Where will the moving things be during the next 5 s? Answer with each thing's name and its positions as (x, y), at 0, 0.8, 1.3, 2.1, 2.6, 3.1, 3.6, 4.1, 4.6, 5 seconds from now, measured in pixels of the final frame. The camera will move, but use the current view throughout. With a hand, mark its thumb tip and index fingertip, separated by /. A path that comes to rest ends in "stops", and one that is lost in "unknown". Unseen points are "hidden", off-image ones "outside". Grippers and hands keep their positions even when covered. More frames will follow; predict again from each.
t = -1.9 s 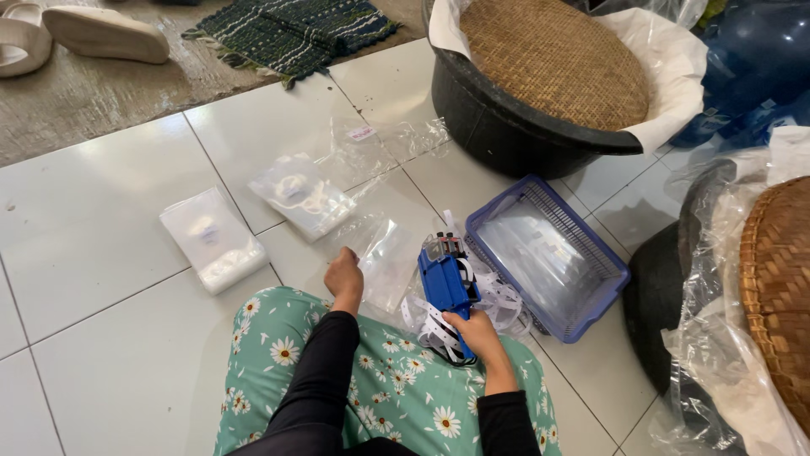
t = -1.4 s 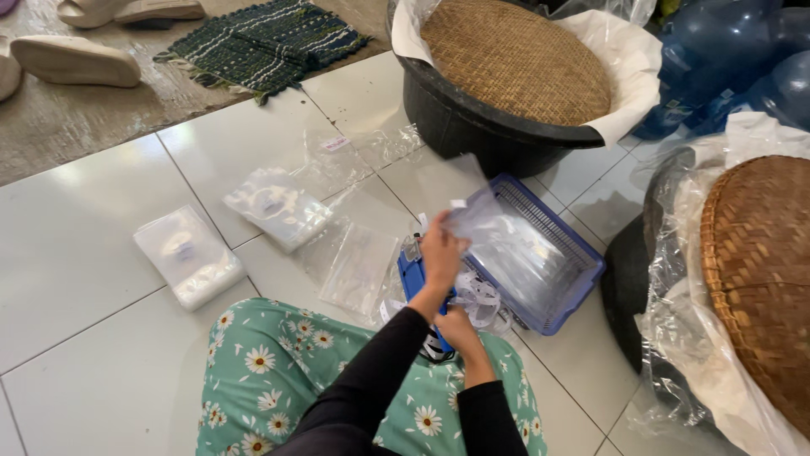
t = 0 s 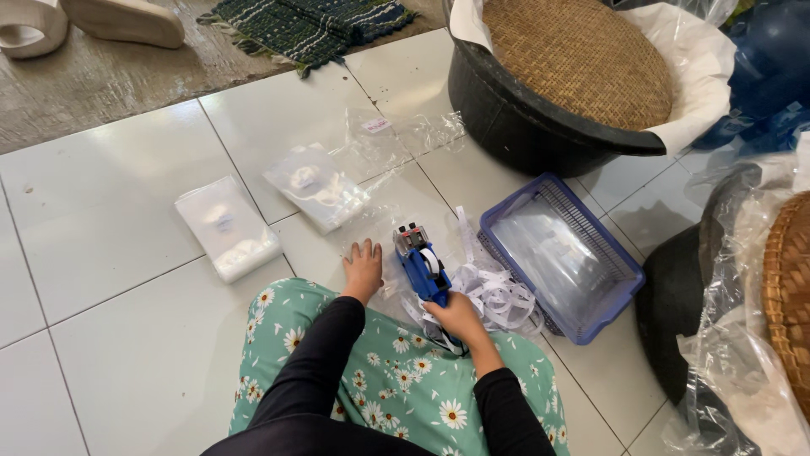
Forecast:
blue price label gun: (424, 270) (451, 290) (450, 293) (449, 284) (443, 278) (453, 273) (424, 270) (428, 287) (462, 287) (459, 286)
small clear plastic bag: (383, 263) (383, 263) (391, 264) (393, 244) (530, 239) (549, 261) stops
left hand: (384, 283)/(382, 234) (389, 283)/(401, 255) (379, 273)/(358, 253) (365, 230)/(362, 234) (516, 245)/(518, 227) (416, 248)/(398, 218) (396, 288)/(380, 242) (394, 292)/(376, 248) (410, 274)/(398, 238) (381, 253)/(365, 237)
right hand: (427, 306)/(439, 306) (451, 326)/(453, 327) (451, 328)/(453, 330) (446, 320)/(450, 319) (443, 310)/(451, 307) (448, 305)/(454, 306) (424, 304)/(437, 303) (433, 321)/(443, 319) (463, 319)/(461, 321) (459, 318)/(458, 321)

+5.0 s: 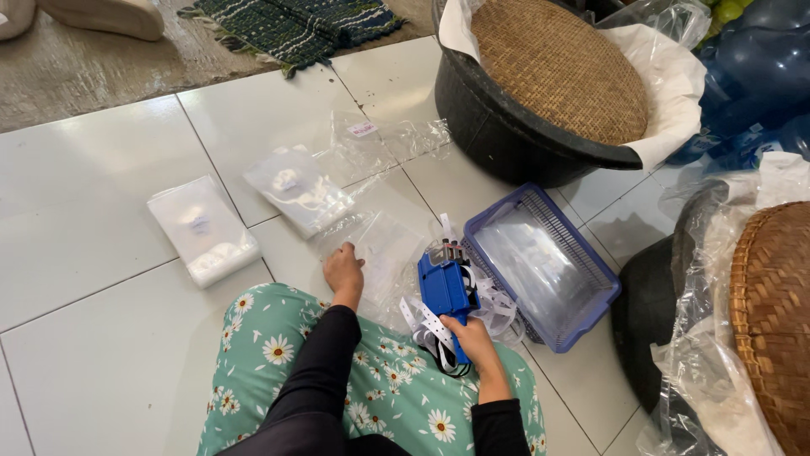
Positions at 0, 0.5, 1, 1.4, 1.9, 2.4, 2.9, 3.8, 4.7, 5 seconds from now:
blue price label gun: (445, 286) (441, 283) (439, 280) (433, 280) (435, 275) (402, 273) (409, 292) (447, 268) (434, 264) (441, 268)
small clear plastic bag: (383, 255) (385, 238) (517, 234) (532, 263) (532, 263) (532, 263) (532, 263) (532, 263) hidden hidden
small clear plastic bag: hidden hidden (373, 265) (373, 265) (373, 265) (373, 265) (373, 265) (371, 254) (495, 222) (533, 263)
left hand: (368, 252)/(352, 236) (354, 236)/(353, 236) (511, 265)/(501, 224) (499, 264)/(500, 249) (361, 292)/(355, 247) (358, 299)/(365, 238) (356, 299)/(363, 240) (359, 255)/(346, 242) (474, 225)/(470, 226) (420, 234)/(412, 210)
right hand: (445, 319)/(444, 321) (441, 316)/(442, 318) (436, 312)/(438, 305) (437, 309)/(441, 302) (434, 312)/(437, 312) (406, 312)/(417, 310) (415, 329)/(427, 325) (434, 304)/(446, 309) stops

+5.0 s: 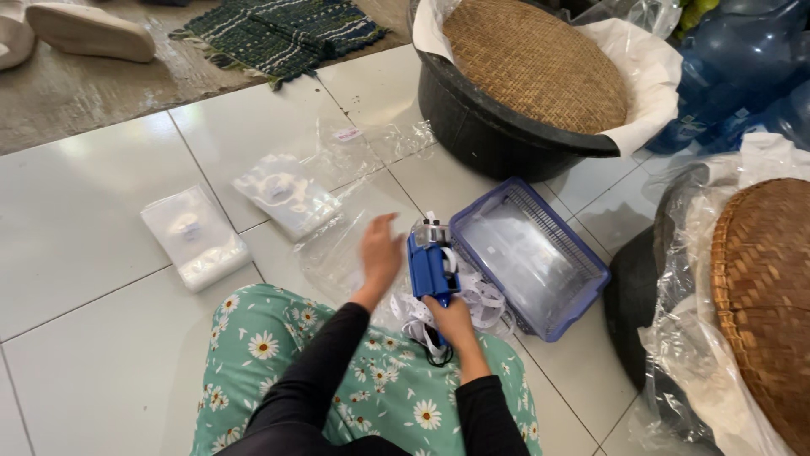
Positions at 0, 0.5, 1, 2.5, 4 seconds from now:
blue price label gun: (432, 266) (402, 272) (390, 272) (428, 283) (410, 275)
small clear plastic bag: (351, 260) (351, 260) (351, 260) (361, 245) (523, 253)
left hand: (405, 232)/(396, 209) (346, 285)/(351, 239) (345, 288)/(352, 238) (327, 242)/(330, 234) (351, 273)/(358, 233)
right hand: (425, 298)/(435, 304) (409, 309)/(419, 309) (397, 308)/(409, 308) (430, 316)/(436, 316) (415, 312)/(422, 312)

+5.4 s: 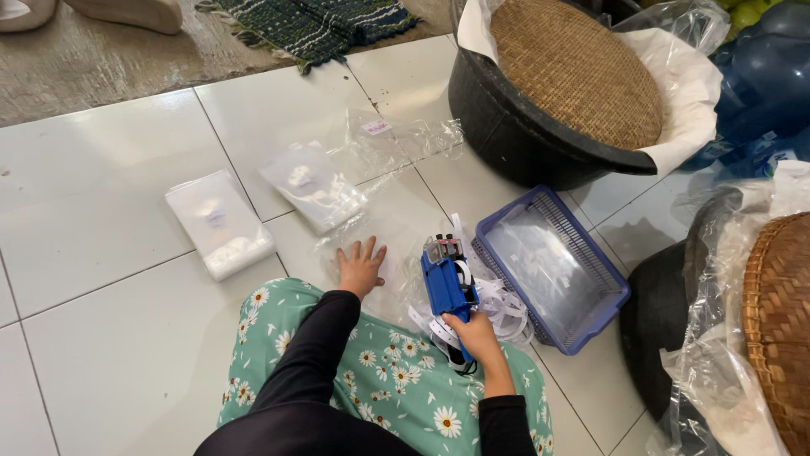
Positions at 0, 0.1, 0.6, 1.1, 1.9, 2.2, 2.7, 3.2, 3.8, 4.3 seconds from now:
blue price label gun: (448, 281) (448, 279) (446, 266) (445, 260) (445, 236) stops
small clear plastic bag: (387, 266) (387, 266) (387, 266) (380, 262) (397, 262) (388, 289) (409, 320) (496, 284) (537, 239) (473, 237)
left hand: (387, 282)/(389, 238) (389, 282)/(385, 235) (384, 260)/(343, 221) (365, 260)/(339, 237) (366, 239)/(371, 252) (390, 250)/(395, 253) (396, 279)/(420, 258) (439, 244)/(468, 216) (437, 189)/(460, 156) (414, 195)/(425, 179)
right hand: (445, 316)/(451, 316) (445, 314)/(450, 314) (440, 300)/(459, 301) (428, 284)/(464, 282) (434, 235)/(435, 240) (404, 280)/(402, 269) (461, 362)/(461, 346) outside (506, 330)/(519, 325) (478, 314)/(512, 293)

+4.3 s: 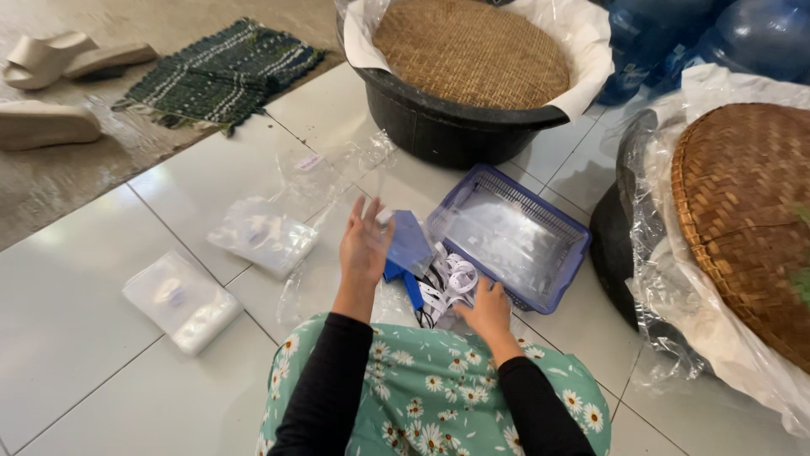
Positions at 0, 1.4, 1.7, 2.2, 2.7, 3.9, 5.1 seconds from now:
blue price label gun: (406, 251) (381, 219) (347, 170) (408, 173) (431, 195) (398, 153) (363, 204)
tangle of white label backing strips: (452, 284) (460, 293) (453, 296) (451, 310) (451, 310) (465, 304) (455, 285)
small clear plastic bag: (408, 237) (508, 233) stops
left hand: (354, 214)/(362, 196) (396, 235)/(404, 243) (384, 226)/(382, 206) (402, 241)/(387, 215) (419, 259)/(411, 234) (362, 218)/(349, 191) (349, 237)/(339, 224)
right hand: (454, 304)/(480, 274) (450, 308)/(443, 301) (459, 277)/(463, 265) (449, 250)/(438, 240) (458, 274)/(455, 267) (438, 334)/(453, 284) (450, 307)/(459, 298)

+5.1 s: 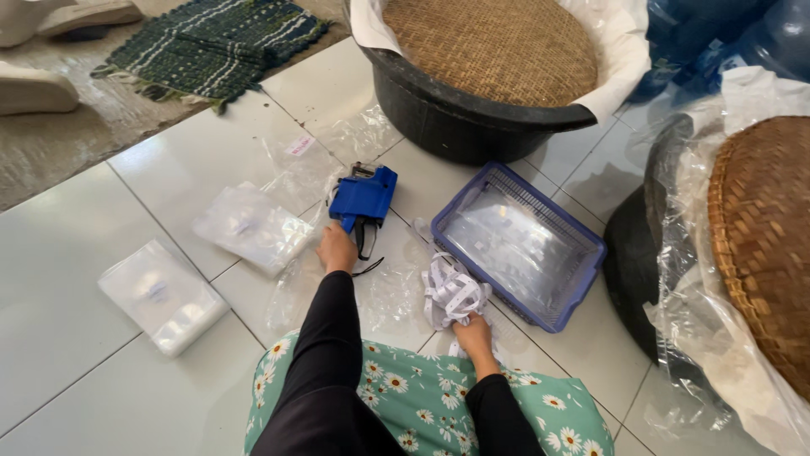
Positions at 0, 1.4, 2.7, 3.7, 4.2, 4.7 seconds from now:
tangle of white label backing strips: (456, 293) (466, 262) (459, 317) (483, 297) (491, 300) (497, 306)
left hand: (345, 233)/(336, 219) (465, 277)/(471, 263) (462, 336)/(476, 320) (481, 278)/(468, 257) (475, 301)/(485, 286) (483, 324)/(498, 308)
right hand: (448, 315)/(458, 304) (465, 289)/(481, 251) (437, 359)/(448, 294) (478, 288)/(476, 282) (499, 286)/(486, 277) (504, 287)/(496, 266)

